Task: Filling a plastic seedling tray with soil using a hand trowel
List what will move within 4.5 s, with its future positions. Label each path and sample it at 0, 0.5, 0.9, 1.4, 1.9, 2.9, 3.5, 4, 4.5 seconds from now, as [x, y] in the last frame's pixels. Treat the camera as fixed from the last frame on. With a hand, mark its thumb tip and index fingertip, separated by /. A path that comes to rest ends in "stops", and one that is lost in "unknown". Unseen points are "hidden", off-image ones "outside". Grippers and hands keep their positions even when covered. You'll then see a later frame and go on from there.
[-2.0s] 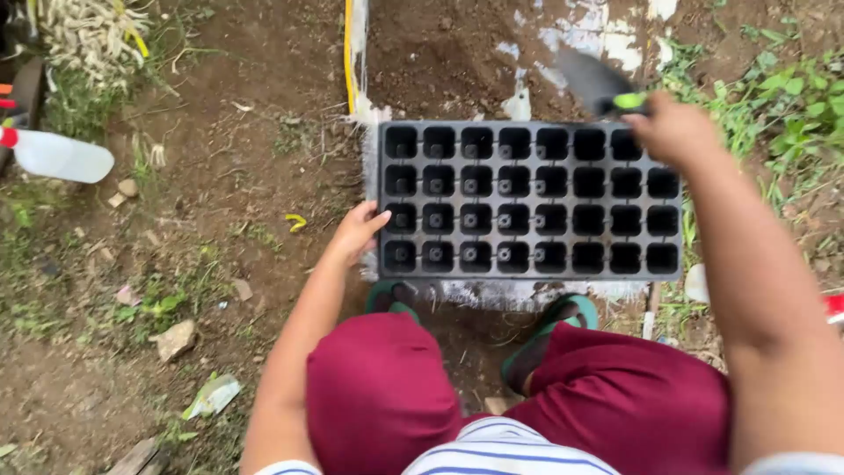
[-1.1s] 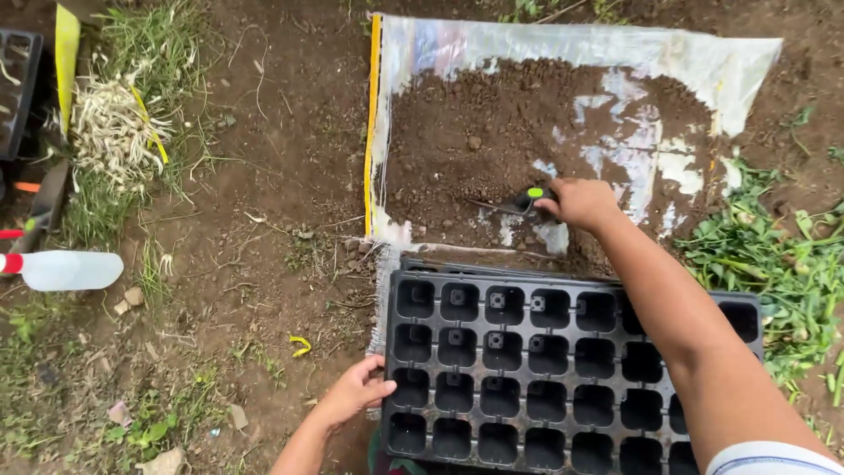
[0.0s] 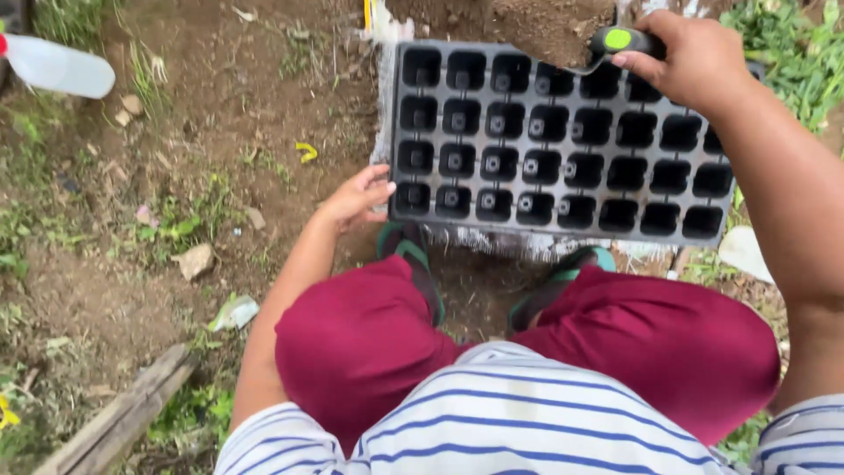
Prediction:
hand trowel with black and green handle: [580, 36] [501, 167] [480, 171] [480, 179] [492, 170] [459, 68] [457, 11] outside [571, 89]
left hand: [397, 186]/[388, 166] [388, 207]/[387, 187] [389, 207]/[387, 189] [387, 208]/[387, 190] [385, 205]/[384, 187] [389, 164]/[394, 155] [385, 166]/[389, 160] [396, 172]/[399, 164] [368, 178]/[379, 149]
right hand: [621, 57]/[641, 33] [549, 179]/[555, 156] [530, 184]/[529, 159] [534, 198]/[529, 172] [549, 193]/[545, 166] [484, 59]/[498, 75] [481, 14]/[495, 2] outside [618, 117]/[630, 91]

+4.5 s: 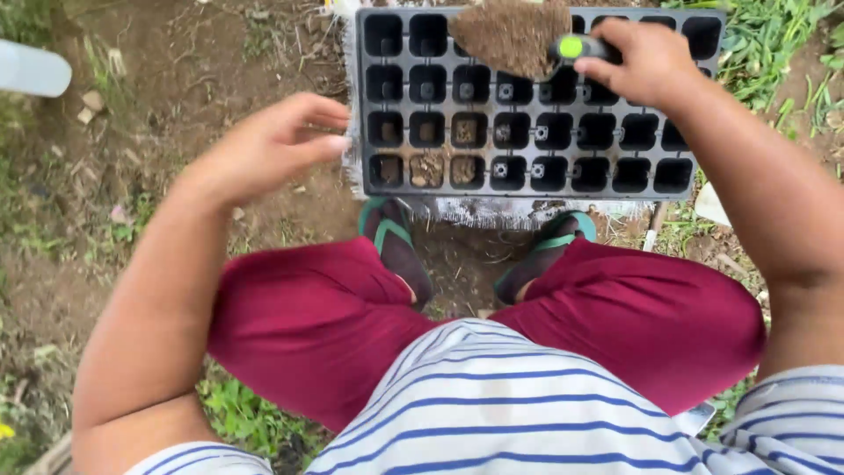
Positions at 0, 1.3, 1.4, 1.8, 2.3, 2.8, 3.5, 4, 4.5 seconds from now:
hand trowel with black and green handle: [538, 42] [541, 115] [543, 117] [551, 75] outside outside outside outside [620, 110]
left hand: [337, 150]/[345, 120] [482, 200]/[482, 195] [480, 199]/[483, 198] [478, 194]/[478, 194] [484, 202]/[486, 192] [483, 217]/[486, 211] [490, 214]/[492, 216] [512, 198]/[516, 195] [497, 186]/[489, 194]
right hand: [587, 67]/[597, 38] [591, 137]/[593, 108] [592, 137]/[594, 110] [604, 99]/[606, 67] outside outside outside [619, 6]/outside [667, 136]/[666, 112]

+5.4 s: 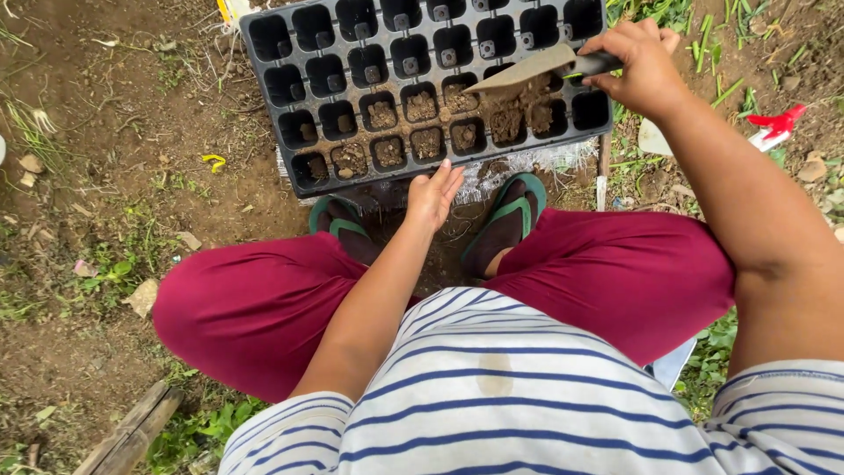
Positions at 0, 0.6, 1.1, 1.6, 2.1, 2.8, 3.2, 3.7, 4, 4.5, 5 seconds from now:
hand trowel with black and green handle: [543, 69] [509, 69] outside outside outside outside [540, 20] [544, 27] [540, 9] outside outside
left hand: [442, 164]/[441, 175] [446, 153]/[443, 164] [443, 167]/[454, 165] [448, 184]/[460, 190] [455, 183]/[464, 185] [450, 168]/[462, 173] [448, 174]/[448, 185] [448, 181]/[438, 195] [448, 181]/[444, 194] [449, 181]/[448, 195] [451, 189]/[459, 194]
right hand: [586, 80]/[583, 54] [560, 73]/[548, 42] outside outside outside outside [584, 43]/[596, 15] [591, 37]/[597, 6] [590, 23]/outside [577, 3]/outside outside

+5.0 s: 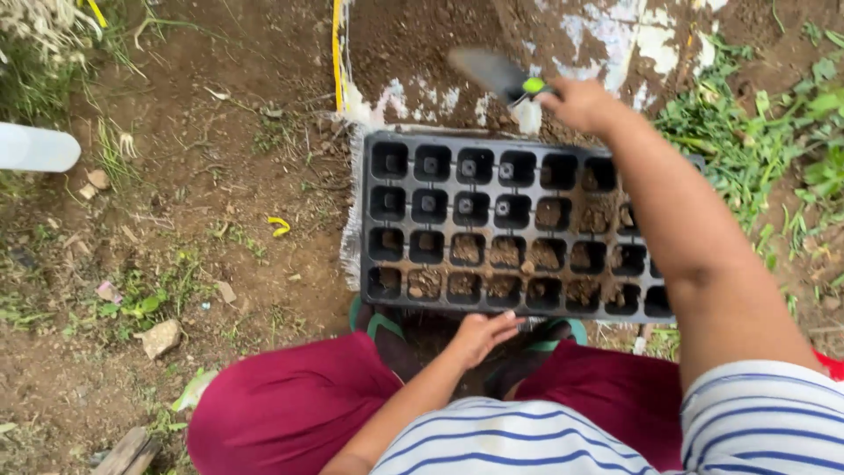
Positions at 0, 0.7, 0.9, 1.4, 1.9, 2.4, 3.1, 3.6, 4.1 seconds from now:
hand trowel with black and green handle: [505, 78] [470, 58] [469, 57] [506, 41] [553, 164] [538, 193] [524, 191] [520, 73] [492, 70]
white plastic sack with yellow edge: [521, 59] [521, 59] [521, 59] [521, 59] [521, 59] [521, 59] [521, 59] [521, 59] [521, 32]
left hand: [509, 316]/[514, 319] [505, 319]/[511, 320] [505, 320]/[511, 317] [506, 317]/[513, 321] [499, 313]/[492, 313] [481, 313]/[478, 310] [487, 309]/[481, 309] [505, 375]/[502, 375] [353, 103]/[342, 98]
right hand: [543, 99]/[549, 86] [492, 55]/[508, 62] [491, 59]/[512, 66] [537, 71]/[549, 58] [605, 186]/[613, 166] [589, 212]/[595, 182] [571, 214]/[572, 190] [552, 116]/[562, 97] [519, 99]/[530, 89]

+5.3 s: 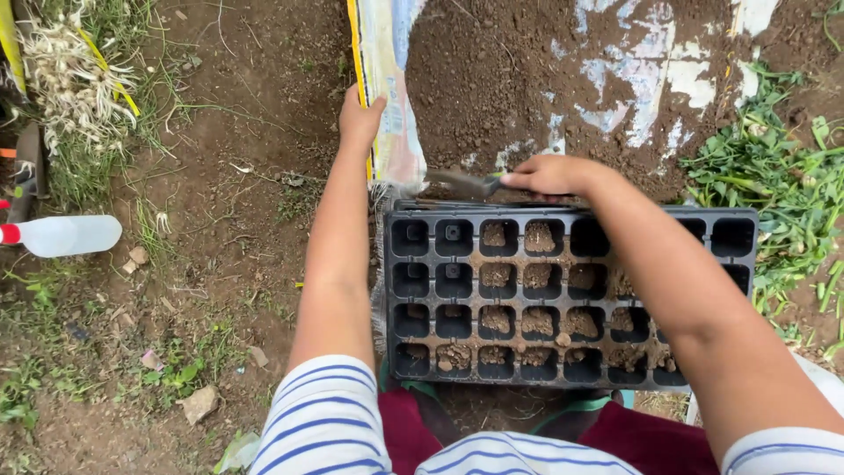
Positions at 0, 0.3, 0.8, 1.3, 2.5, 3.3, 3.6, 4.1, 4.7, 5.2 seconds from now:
hand trowel with black and green handle: [475, 183] [467, 159] [489, 121] [504, 106] [477, 230] [469, 226] [469, 213] [470, 176] [473, 103] [494, 97]
white plastic sack with yellow edge: [554, 86] [558, 86] [560, 81] [549, 77] [541, 102] stops
left hand: [380, 102]/[364, 87] [385, 94]/[386, 87] [388, 111]/[394, 103] [379, 116]/[362, 94] [376, 283]/[390, 273] [374, 278]/[388, 270] [368, 255]/[384, 248] [373, 216]/[382, 215] [352, 201]/[373, 201] [354, 208]/[375, 205]
right hand: [505, 180]/[514, 194] [489, 167]/[507, 167] [511, 122]/[523, 116] [537, 123]/[548, 112] [524, 237]/[528, 213] [527, 237]/[516, 223] [520, 227]/[517, 207] [496, 177]/[514, 181] [493, 109]/[519, 116] [522, 120]/[537, 107]

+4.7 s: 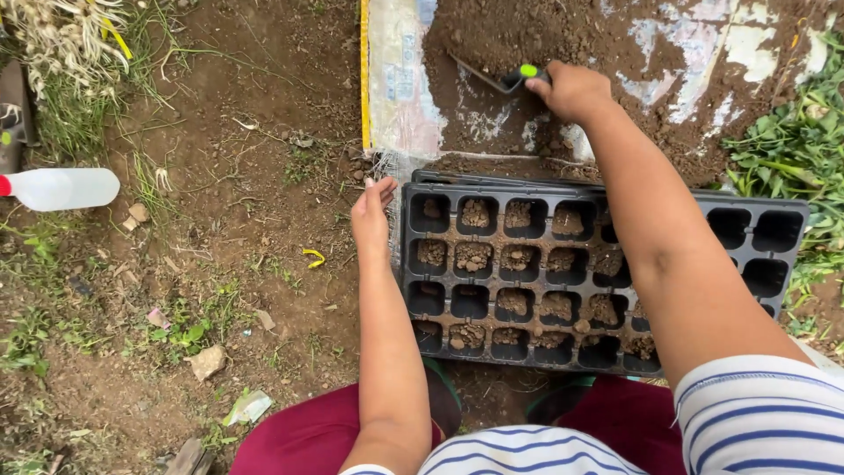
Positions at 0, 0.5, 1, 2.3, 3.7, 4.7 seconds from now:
hand trowel with black and green handle: [506, 74] [532, 70] [586, 143] [502, 245] [545, 188] [509, 65]
left hand: [370, 182]/[391, 181] [371, 189]/[394, 186] [388, 215]/[405, 208] [394, 260]/[406, 244] [507, 259]/[495, 217] [522, 210]/[514, 169]
right hand: [529, 83]/[556, 91] [561, 99]/[579, 84] [638, 181]/[655, 151] [555, 261]/[561, 234] [600, 225]/[600, 198] [539, 68]/[560, 75]

